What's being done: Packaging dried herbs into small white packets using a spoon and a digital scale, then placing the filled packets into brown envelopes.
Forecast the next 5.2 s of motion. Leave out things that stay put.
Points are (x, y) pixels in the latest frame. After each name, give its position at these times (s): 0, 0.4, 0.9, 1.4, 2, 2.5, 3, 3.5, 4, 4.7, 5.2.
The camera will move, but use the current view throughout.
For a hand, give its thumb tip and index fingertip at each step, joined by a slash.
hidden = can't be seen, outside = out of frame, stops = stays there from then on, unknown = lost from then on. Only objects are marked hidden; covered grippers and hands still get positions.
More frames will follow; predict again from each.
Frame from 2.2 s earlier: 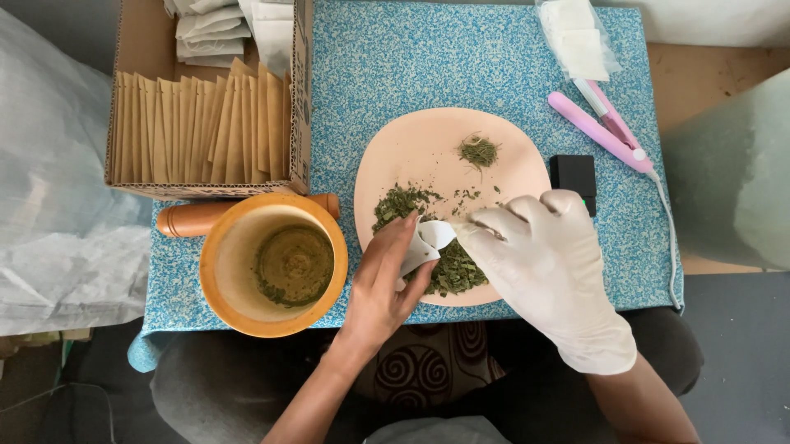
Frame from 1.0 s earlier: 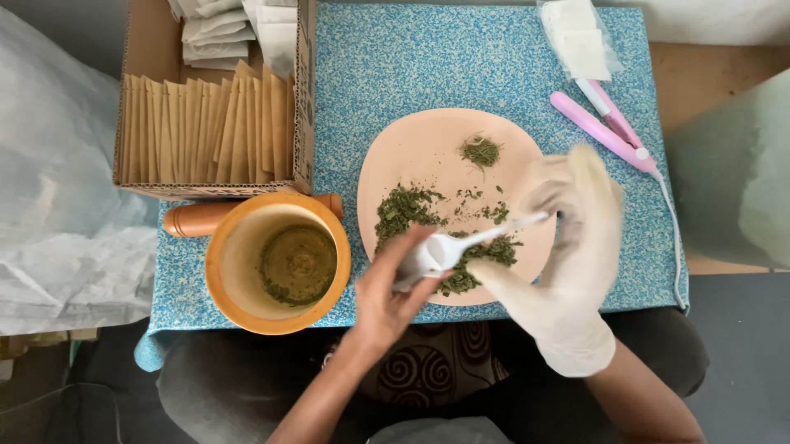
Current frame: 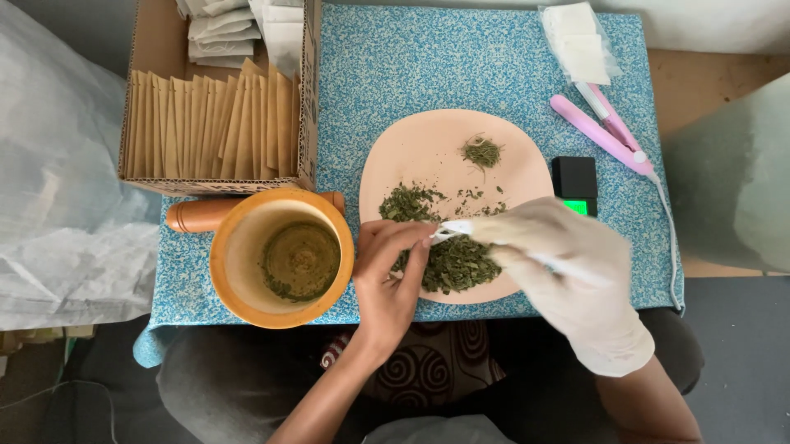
small white tea bag packet: (447, 232) (461, 252) (445, 243) (441, 236) (433, 237) (430, 237) (422, 249) (417, 250) (418, 247) (425, 238) (423, 240)
white plastic spoon: (537, 257) (526, 219) (482, 240) (492, 247) (489, 252) (487, 258) (514, 195) (472, 174) (466, 199) (492, 194) (499, 193)
left hand: (428, 240)/(433, 225) (433, 243)/(451, 239) (422, 246)/(408, 205) (451, 252)/(415, 212) (450, 257)/(414, 205) (448, 257)/(412, 209) (445, 263)/(412, 219) (438, 259)/(412, 227) (437, 255)/(408, 219) (447, 248)/(414, 209) (443, 250)/(410, 208)
right hand: (493, 242)/(475, 228) (504, 229)/(493, 241) (477, 241)/(476, 230) (464, 247)/(464, 238) (451, 254)/(455, 242) (443, 256)/(447, 240) (520, 181)/(494, 170) (478, 180)/(470, 163) (480, 197)/(475, 190) (500, 192)/(495, 190) (505, 185)/(494, 186)

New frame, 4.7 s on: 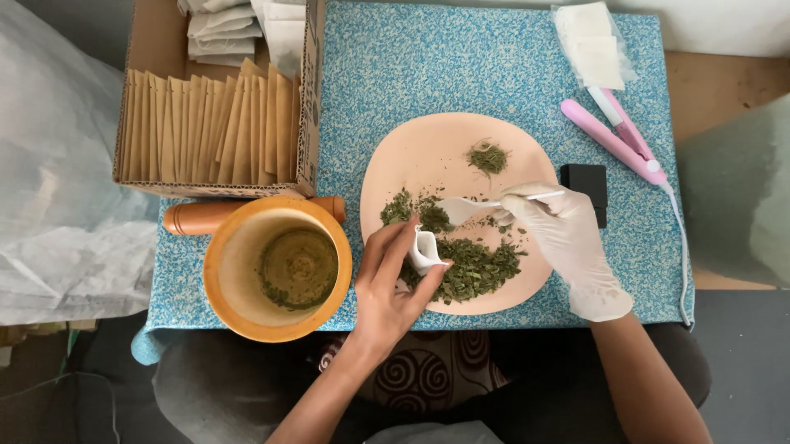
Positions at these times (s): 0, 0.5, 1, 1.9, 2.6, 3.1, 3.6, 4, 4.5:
small white tea bag packet: (425, 250) (422, 252) (424, 253) (425, 256) (449, 271) (452, 252) (464, 233) (441, 219) (479, 249)
white plastic spoon: (496, 203) (503, 204) (512, 223) (487, 265) (538, 197) (549, 186) (534, 200) (517, 252) (514, 255)
left hand: (448, 261)/(414, 220) (443, 263)/(411, 220) (445, 262)/(413, 219) (441, 262)/(418, 223) (471, 301)/(458, 244) (444, 225)/(463, 210) (479, 254)/(479, 185) (434, 217)/(466, 196) (496, 274)/(518, 259)
right hand: (505, 202)/(499, 200) (510, 196)/(498, 196) (527, 215)/(519, 213) (495, 276)/(497, 268) (554, 200)/(550, 195) (557, 183)/(559, 185) (535, 203)/(541, 184) (546, 258)/(519, 263) (574, 237)/(564, 213)

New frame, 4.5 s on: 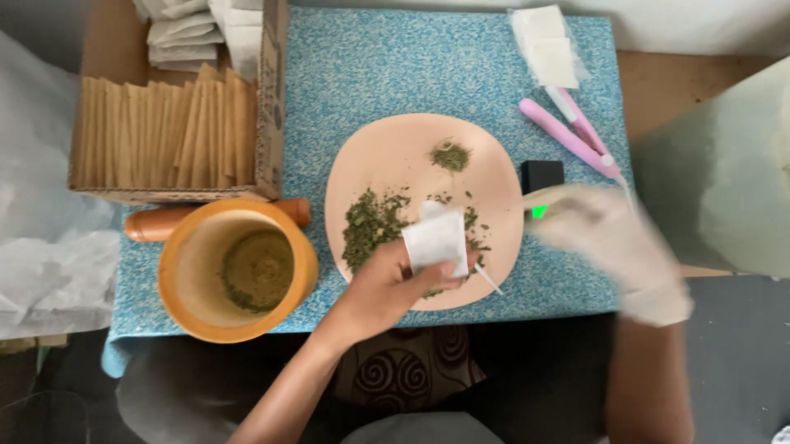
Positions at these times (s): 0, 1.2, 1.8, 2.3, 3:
small white tea bag packet: (436, 243) (599, 142) (584, 146) (555, 163) (553, 172)
left hand: (451, 267)/(474, 252) (578, 169)/(568, 168) (576, 163)/(572, 161) (555, 146)/(552, 136) (549, 155)/(551, 148)
right hand: (531, 230)/(521, 207) (580, 165)/(592, 145) (581, 169)/(595, 147) (568, 162)/(578, 142) (576, 170)/(580, 148)

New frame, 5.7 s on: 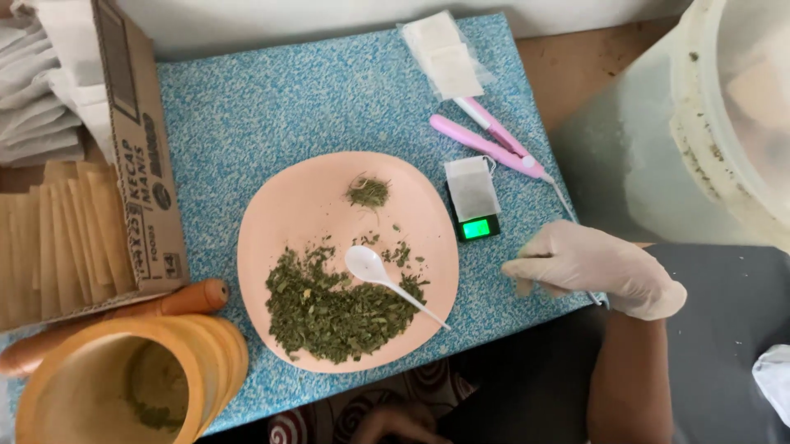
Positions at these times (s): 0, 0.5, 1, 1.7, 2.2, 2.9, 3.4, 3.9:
small white tea bag packet: (472, 189) (472, 189) (472, 189) (472, 189) (472, 189) (520, 206) (248, 204) outside
right hand: (500, 267)/(533, 303) (528, 207)/(553, 258) (538, 165)/(528, 169) (502, 150)/(508, 138) (501, 160)/(503, 159) (521, 208)/(530, 185) (265, 258)/(230, 165) unknown

